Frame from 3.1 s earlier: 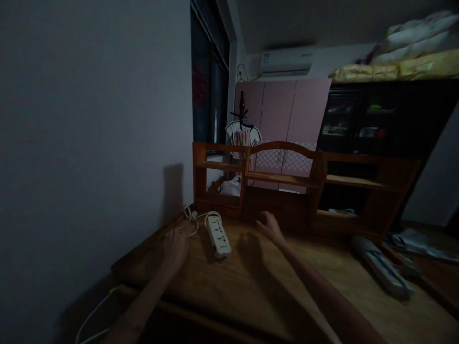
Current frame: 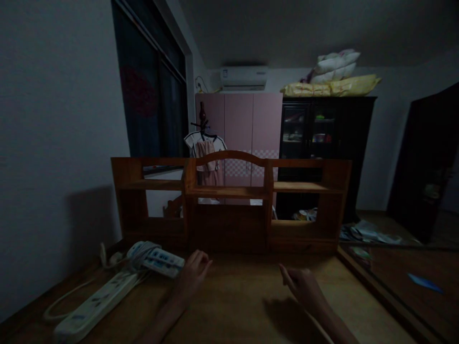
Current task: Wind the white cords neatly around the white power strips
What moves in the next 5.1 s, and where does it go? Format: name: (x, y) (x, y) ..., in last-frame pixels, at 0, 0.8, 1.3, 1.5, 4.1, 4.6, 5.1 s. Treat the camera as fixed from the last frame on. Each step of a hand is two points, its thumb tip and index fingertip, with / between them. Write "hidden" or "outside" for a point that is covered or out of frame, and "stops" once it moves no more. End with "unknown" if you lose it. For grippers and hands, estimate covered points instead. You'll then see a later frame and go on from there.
wide white power strip with cord: (98, 304) (98, 304) (98, 304) (98, 304) (15, 73) (157, 92) (225, 250)
narrow white power strip with wound cord: (157, 260) (154, 262) (151, 264) (151, 266) (131, 282) stops
left hand: (210, 262)/(210, 263) (182, 257)/(177, 250) (172, 257)/(160, 252) (169, 258)/(159, 254) (56, 78)/(45, 90) (186, 88)/(196, 120) (246, 275)/(238, 231)
right hand: (282, 270)/(286, 289) (279, 278)/(283, 298) (284, 276)/(287, 295) (286, 275)/(289, 294) (284, 282)/(288, 300) (271, 262)/(277, 230) (258, 238)/(256, 234)

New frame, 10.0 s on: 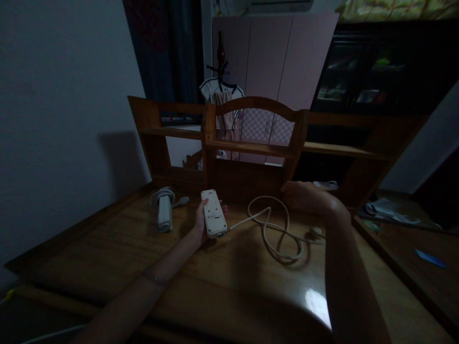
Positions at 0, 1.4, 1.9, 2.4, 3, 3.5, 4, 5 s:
wide white power strip with cord: (214, 213) (218, 213) (219, 214) (218, 214) (203, 209) (221, 216) (234, 246) (231, 242)
left hand: (209, 201)/(222, 200) (215, 200)/(225, 201) (218, 201)/(228, 202) (215, 201)/(225, 201) (193, 199)/(206, 198) (220, 199)/(234, 203) (234, 226)/(243, 232) (231, 242)/(249, 244)

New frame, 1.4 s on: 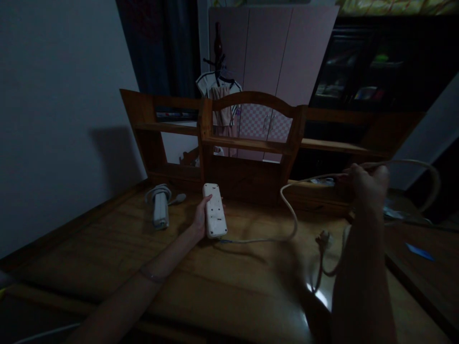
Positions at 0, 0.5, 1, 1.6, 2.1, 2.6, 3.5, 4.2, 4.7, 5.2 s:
wide white power strip with cord: (214, 210) (216, 211) (215, 210) (199, 205) (218, 213) (230, 243) (227, 239) (221, 238) (218, 219) (218, 215)
left hand: (211, 197)/(222, 197) (214, 198)/(225, 198) (212, 197)/(222, 197) (190, 196)/(202, 194) (217, 196)/(231, 200) (231, 223)/(239, 228) (228, 239)/(245, 240) (226, 218)/(240, 236) (219, 200)/(237, 204) (220, 197)/(230, 198)

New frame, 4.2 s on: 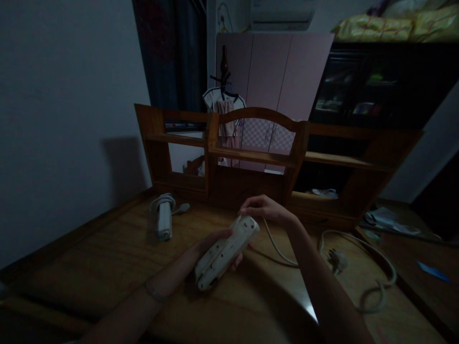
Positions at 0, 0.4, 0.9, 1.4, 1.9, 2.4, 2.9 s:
wide white power strip with cord: (227, 252) (224, 232) (223, 227) (220, 226) (221, 231) (221, 227) (216, 227)
left hand: (232, 230)/(246, 250) (225, 211)/(242, 216) (225, 208)/(235, 210) (225, 206)/(235, 210) (225, 212)/(237, 218) (224, 208)/(236, 212) (217, 206)/(233, 209)
right hand: (244, 213)/(242, 214) (244, 211)/(243, 217) (244, 222)/(242, 224) (250, 216)/(249, 220) (252, 219)/(252, 224) (255, 215)/(256, 218) (252, 218)/(250, 220)

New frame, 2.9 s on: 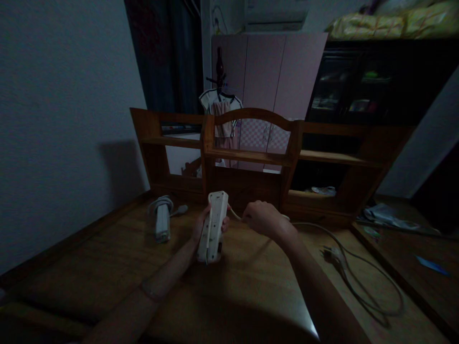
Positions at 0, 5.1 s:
wide white power strip with cord: (213, 227) (240, 215)
right hand: (247, 218)/(246, 220) (247, 216)/(240, 197)

